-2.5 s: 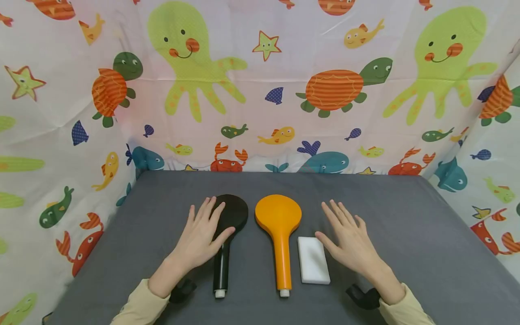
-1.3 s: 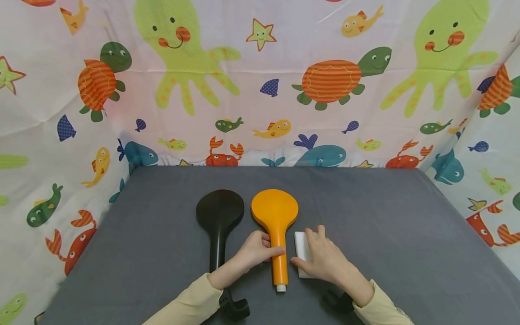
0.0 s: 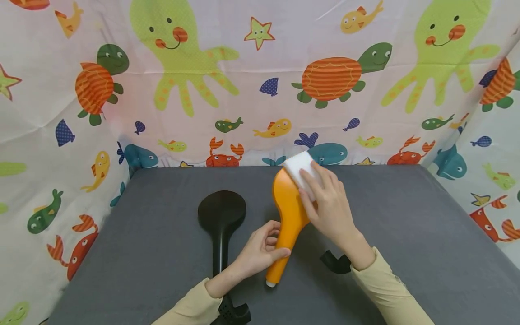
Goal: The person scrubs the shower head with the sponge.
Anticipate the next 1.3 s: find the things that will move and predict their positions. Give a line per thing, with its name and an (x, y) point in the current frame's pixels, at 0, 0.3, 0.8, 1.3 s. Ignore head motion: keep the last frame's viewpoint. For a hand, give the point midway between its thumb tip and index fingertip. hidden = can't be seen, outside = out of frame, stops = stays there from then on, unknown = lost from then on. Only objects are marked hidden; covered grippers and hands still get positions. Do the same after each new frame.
white sponge: (305, 175) (285, 184) (311, 162) (309, 161)
right hand: (300, 184) (288, 196) (306, 171) (305, 170)

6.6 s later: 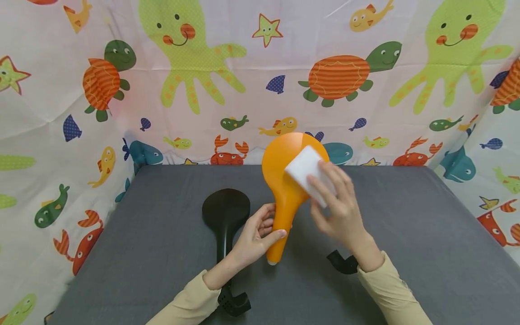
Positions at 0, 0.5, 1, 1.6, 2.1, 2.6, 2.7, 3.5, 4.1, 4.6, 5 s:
orange shower head: (288, 191) (287, 191) (284, 194) (283, 200) (282, 200) (283, 200) (284, 199) (288, 196) (288, 192) (287, 191) (284, 188)
white sponge: (311, 175) (292, 192) (287, 193) (294, 187) (294, 188) (293, 186) (301, 178) (330, 158) (336, 157) (338, 164) (334, 177)
right hand: (313, 189) (300, 204) (296, 204) (302, 197) (303, 198) (303, 197) (308, 191) (329, 171) (337, 163) (339, 169) (337, 178)

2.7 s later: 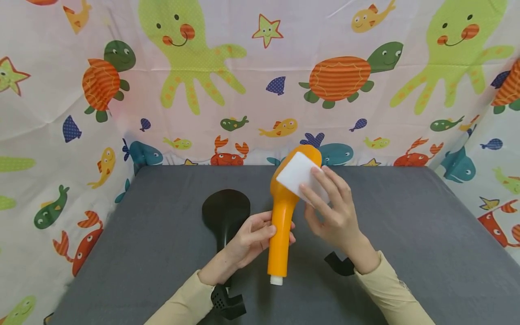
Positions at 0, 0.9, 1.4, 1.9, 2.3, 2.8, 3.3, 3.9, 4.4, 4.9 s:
orange shower head: (285, 200) (288, 198) (289, 193) (287, 192) (285, 189) (292, 192) (297, 196) (297, 200) stops
white sponge: (302, 179) (331, 160) (337, 158) (339, 165) (335, 178) (350, 167) (355, 162) (353, 166) (344, 169) (338, 169)
left hand: (286, 222) (288, 224) (286, 220) (284, 218) (282, 213) (283, 215) (281, 215) (281, 215) (279, 215) (277, 214)
right hand: (308, 192) (330, 172) (338, 164) (340, 170) (338, 180) (355, 171) (362, 167) (356, 166) (350, 170) (342, 174)

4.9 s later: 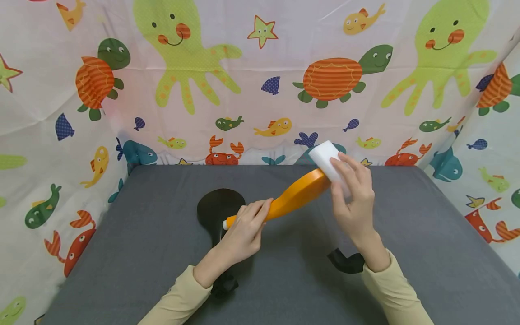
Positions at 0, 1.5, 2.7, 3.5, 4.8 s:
orange shower head: (290, 200) (287, 200) (280, 197) (275, 197) (284, 198)
white sponge: (331, 167) (325, 166) (291, 177) (287, 180) hidden
left hand: (272, 212) (271, 211) (263, 208) (260, 208) (272, 213)
right hand: (335, 172) (323, 174) (290, 188) (285, 191) unknown

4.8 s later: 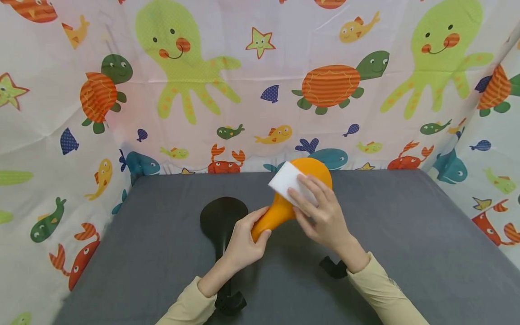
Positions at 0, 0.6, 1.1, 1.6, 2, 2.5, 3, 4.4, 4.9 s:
white sponge: hidden hidden (296, 194) (289, 195) (312, 172) (312, 171) (318, 169) (317, 186) (297, 189)
left hand: (274, 219) (273, 217) (275, 220) (284, 224) (284, 227) (284, 227) (280, 225) stops

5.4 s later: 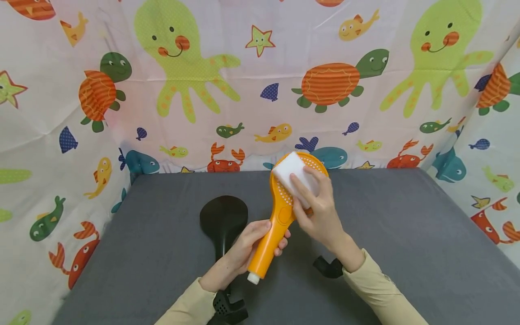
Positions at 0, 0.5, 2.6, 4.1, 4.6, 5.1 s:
orange shower head: (285, 207) (283, 204) (276, 200) (273, 197) stops
white sponge: (296, 178) (306, 182) (268, 246) (270, 252) (269, 261) hidden
left hand: (281, 224) (282, 220) (271, 219) (273, 213) stops
right hand: (297, 186) (302, 188) (276, 253) (277, 256) (276, 261) unknown

